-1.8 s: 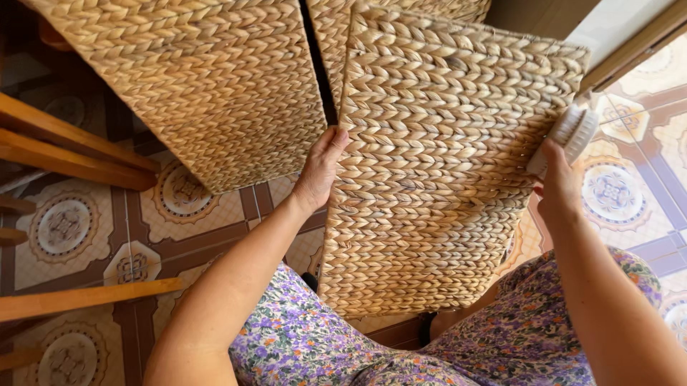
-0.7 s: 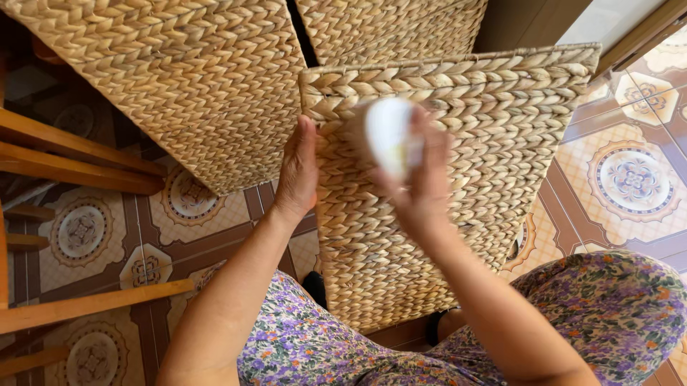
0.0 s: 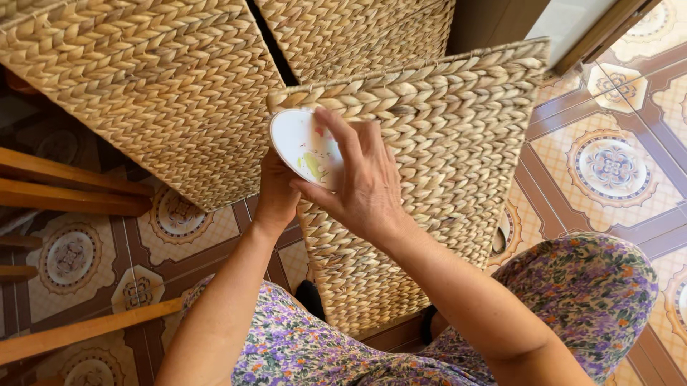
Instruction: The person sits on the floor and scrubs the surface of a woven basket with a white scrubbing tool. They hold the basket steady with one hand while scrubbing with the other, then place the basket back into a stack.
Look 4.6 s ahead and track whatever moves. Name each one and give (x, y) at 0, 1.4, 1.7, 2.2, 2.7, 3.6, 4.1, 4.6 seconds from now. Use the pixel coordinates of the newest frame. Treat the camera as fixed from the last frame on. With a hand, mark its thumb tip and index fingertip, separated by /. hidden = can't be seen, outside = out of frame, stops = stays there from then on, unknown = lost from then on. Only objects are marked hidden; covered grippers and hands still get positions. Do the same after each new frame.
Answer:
flat rectangular woven basket panel: (414, 195) (396, 194) (388, 191) (389, 186) (380, 195) (371, 181) (378, 186) (385, 190)
white oval scrub brush: (306, 148) (443, 121) (513, 101) (517, 115) (351, 174) (418, 146) (404, 140) (407, 109)
left hand: (318, 148)/(314, 124) (306, 153)/(314, 123) (294, 150)/(305, 127) (252, 123)/(288, 98) (252, 118)/(284, 88) (249, 122)/(280, 93) (256, 122)/(286, 96) (259, 125)/(296, 99)
right hand: (324, 179)/(354, 120) (420, 144)/(468, 116) (494, 107)/(526, 100) (518, 115)/(526, 109) (349, 197)/(376, 159) (411, 169)/(445, 139) (397, 159)/(436, 128) (398, 134)/(435, 100)

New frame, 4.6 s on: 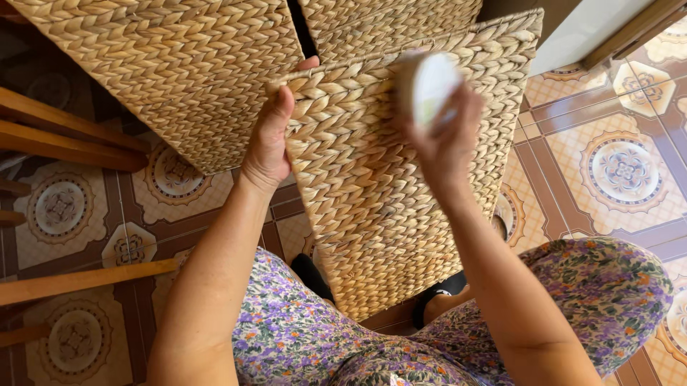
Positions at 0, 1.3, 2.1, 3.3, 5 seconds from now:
flat rectangular woven basket panel: (406, 177) (376, 177) (381, 161) (391, 170) (365, 132)
white oval scrub brush: (430, 91) (425, 152) (391, 170) (524, 122) (582, 112)
left hand: (279, 93)/(318, 67) (249, 93)/(287, 62) (244, 84)/(281, 57) (260, 80)/(294, 67) unknown
right hand: (417, 118)/(461, 84) (405, 169)/(444, 146) (383, 185)/(425, 156) (503, 116)/(540, 120) (566, 133)/(601, 101)

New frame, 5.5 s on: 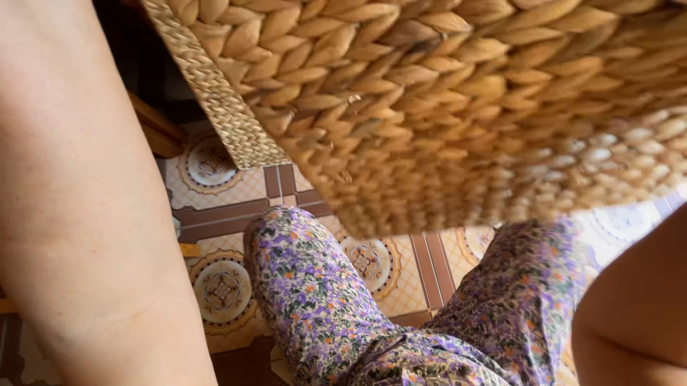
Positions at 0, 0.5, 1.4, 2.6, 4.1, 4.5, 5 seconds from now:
flat rectangular woven basket panel: (408, 134) (413, 130) (407, 132) (395, 131) (378, 143) (384, 138) (392, 132)
white oval scrub brush: (604, 130) (595, 125) (377, 145) (516, 96) (326, 236) (497, 158) (454, 130)

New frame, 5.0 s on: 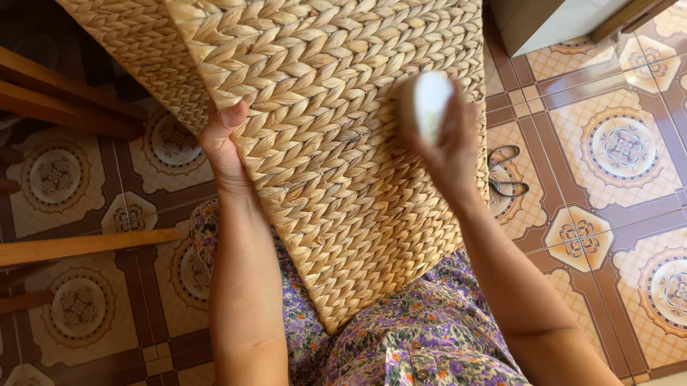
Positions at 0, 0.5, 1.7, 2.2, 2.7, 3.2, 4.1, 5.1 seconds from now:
flat rectangular woven basket panel: (354, 129) (375, 131) (415, 127) (417, 133) (429, 129) (426, 130) (423, 132) (398, 118)
white oval scrub brush: (427, 107) (537, 91) (368, 197) (468, 168) (529, 157) (377, 187) (427, 198) (583, 98)
left hand: (240, 106)/(242, 48) (247, 108)/(253, 43) (286, 70)/(284, 21) (290, 71)/(286, 25) (312, 70)/(295, 26) (306, 53)/(280, 39) (275, 57)/(259, 39) (230, 58)/(214, 17)
right hand: (426, 125)/(470, 84) (546, 90)/(539, 78) (394, 217)/(424, 174) (452, 194)/(499, 161) (491, 180)/(540, 149) (379, 213)/(401, 155) (409, 220)/(441, 179) (564, 118)/(617, 70)

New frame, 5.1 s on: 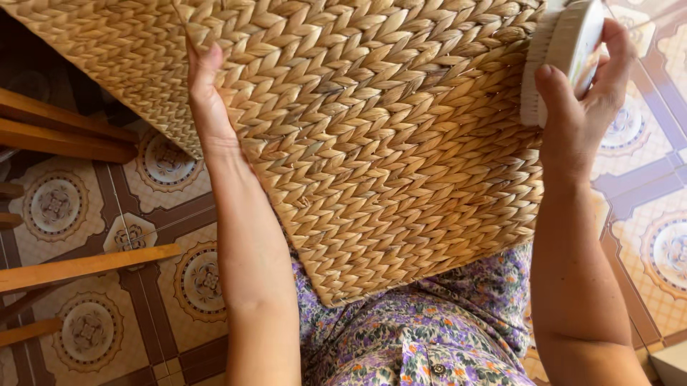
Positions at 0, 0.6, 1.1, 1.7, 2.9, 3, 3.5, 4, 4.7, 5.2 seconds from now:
flat rectangular woven basket panel: (386, 96) (379, 67) (352, 10) (368, 9) (375, 11) (374, 13) (373, 16) (377, 25) stops
white oval scrub brush: (564, 59) outside outside (330, 83) (303, 108) (271, 142) (321, 133) (525, 54) (424, 121) (440, 109)
left hand: (218, 52)/(199, 14) (243, 98)/(248, 76) (204, 23)/outside (234, 25)/(230, 5) (233, 28)/(227, 10) (232, 24)/(228, 8) (233, 31)/(223, 15) (229, 21)/(227, 5) (227, 16)/(229, 2) (225, 16)/(228, 4)
right hand: (547, 81)/(593, 29) (580, 7)/outside outside (352, 95)/(370, 34) (311, 128)/(318, 64) (289, 161)/(289, 95) (324, 151)/(332, 93) (486, 77)/(536, 31) (429, 140)/(467, 87) (433, 132)/(468, 82)

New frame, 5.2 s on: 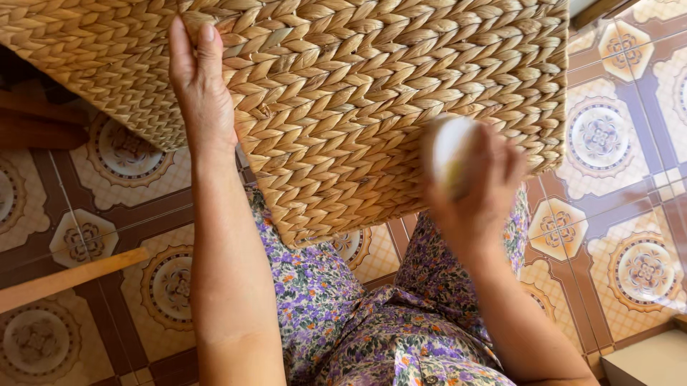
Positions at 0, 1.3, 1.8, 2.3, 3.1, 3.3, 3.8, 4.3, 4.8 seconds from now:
flat rectangular woven basket panel: (386, 59) (387, 60) (386, 55) (377, 53) (381, 50) (364, 50) (373, 38) (376, 33) (381, 37)
white oval scrub brush: (451, 155) (276, 233) (302, 206) (364, 154) (338, 188) (475, 121) (454, 96) (474, 30) (527, 3)
left hand: (206, 31)/(209, 10) (220, 43)/(238, 52) (222, 41)/(234, 45) (216, 35)/(236, 56) (200, 33)/(193, 15) (195, 35)/(205, 27) (250, 35)/outside (267, 44)/outside (219, 29)/(221, 19)
right hand: (439, 177)/(486, 134) (292, 252)/(293, 194) (311, 227)/(317, 173) (343, 181)/(366, 123) (355, 216)/(369, 158) (456, 146)/(505, 105) (437, 117)/(485, 68) (446, 54)/(492, 2) (494, 28)/outside

